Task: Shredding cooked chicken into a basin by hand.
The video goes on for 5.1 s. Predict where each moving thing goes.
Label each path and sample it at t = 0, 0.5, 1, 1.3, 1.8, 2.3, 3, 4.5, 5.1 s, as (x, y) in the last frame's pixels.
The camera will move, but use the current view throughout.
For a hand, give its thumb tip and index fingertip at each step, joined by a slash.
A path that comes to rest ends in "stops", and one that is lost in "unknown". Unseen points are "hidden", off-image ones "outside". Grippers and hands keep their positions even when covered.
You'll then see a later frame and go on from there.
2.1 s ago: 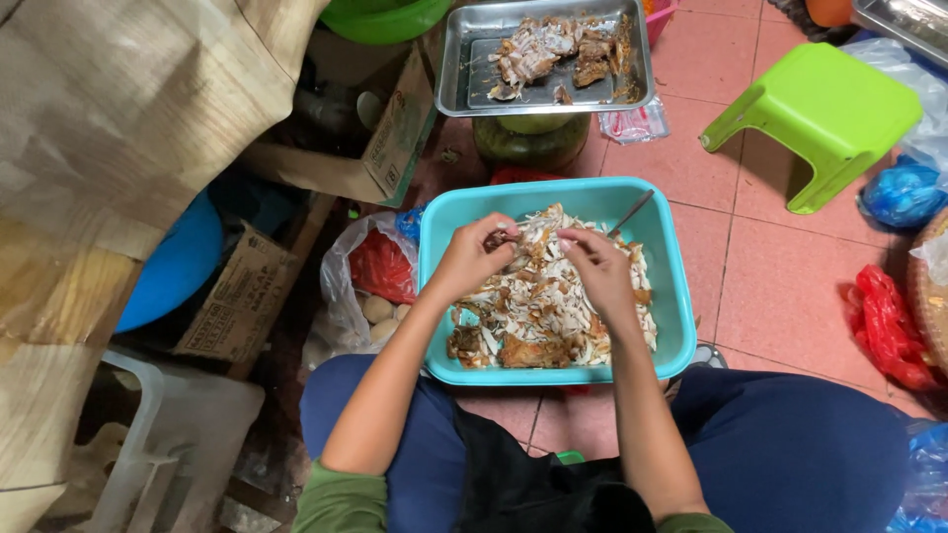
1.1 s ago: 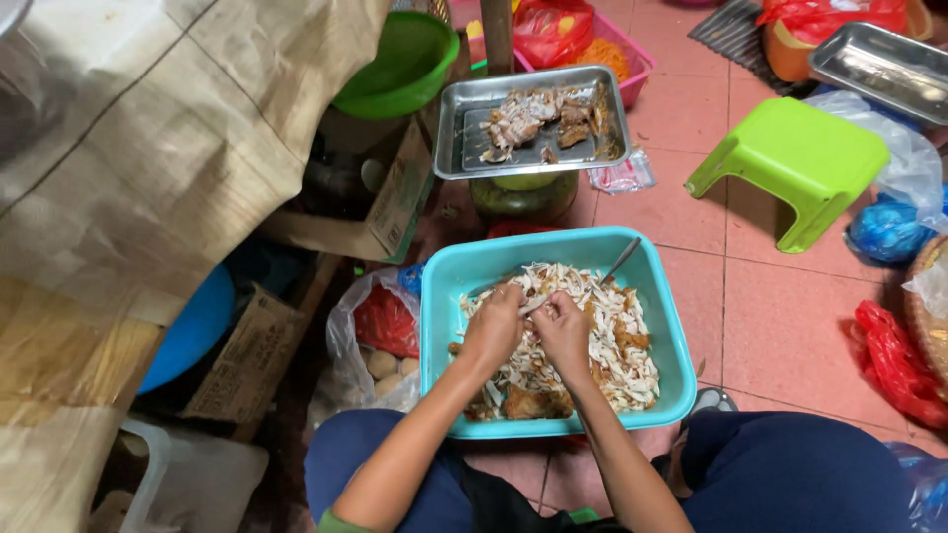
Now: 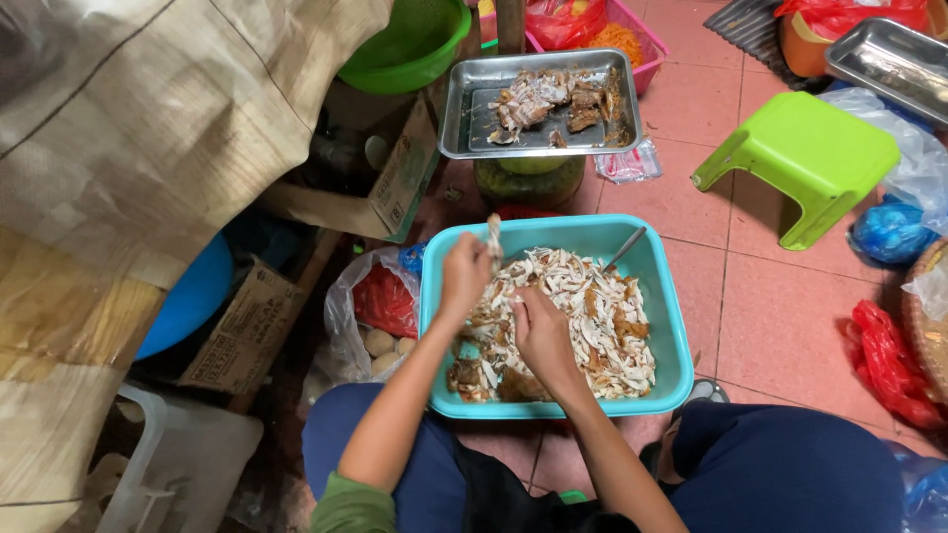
pale bony chicken piece: (493, 240) (508, 225) (534, 272) (533, 284) (551, 255) (564, 263) (566, 261) (492, 176) hidden
left hand: (493, 251)/(489, 254) (498, 244)/(492, 230) (537, 288)/(536, 273) (536, 294)/(535, 282) (529, 266)/(531, 261) (545, 273)/(542, 279) (560, 279)/(561, 281) (484, 173)/(478, 175) (475, 240)/(473, 218)
right hand: (519, 299)/(513, 296) (577, 272)/(578, 264) (575, 270)/(572, 259) (613, 255)/(606, 249) (548, 271)/(559, 261) (570, 270)/(574, 256) (575, 264)/(573, 261) (598, 292)/(598, 288) (594, 287)/(586, 276)

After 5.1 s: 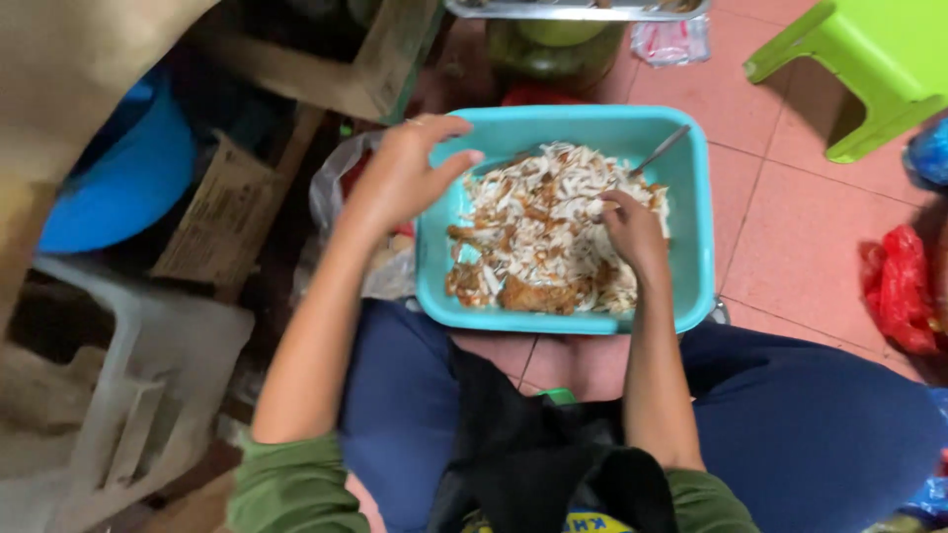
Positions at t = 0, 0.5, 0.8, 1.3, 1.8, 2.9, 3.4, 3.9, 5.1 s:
chicken piece with golden-brown skin: (480, 238) (480, 238) (499, 251) (507, 231) (528, 213) (534, 223) (530, 220) (522, 218) (534, 184)
left hand: (472, 156)/(469, 128) (509, 179)/(508, 154) (509, 182)/(509, 158) (512, 234)/(516, 221) (517, 220)/(520, 220) (523, 235)/(527, 225) (511, 230)/(513, 223) (504, 231)/(504, 213) (519, 200)/(523, 195)
right hand: (607, 215)/(599, 201) (537, 229)/(533, 224) (535, 248)/(532, 245) (532, 237)/(536, 203) (541, 205)/(550, 183) (553, 197)/(553, 191) (552, 202)/(551, 199) (532, 226)/(545, 195) (551, 192)/(568, 177)

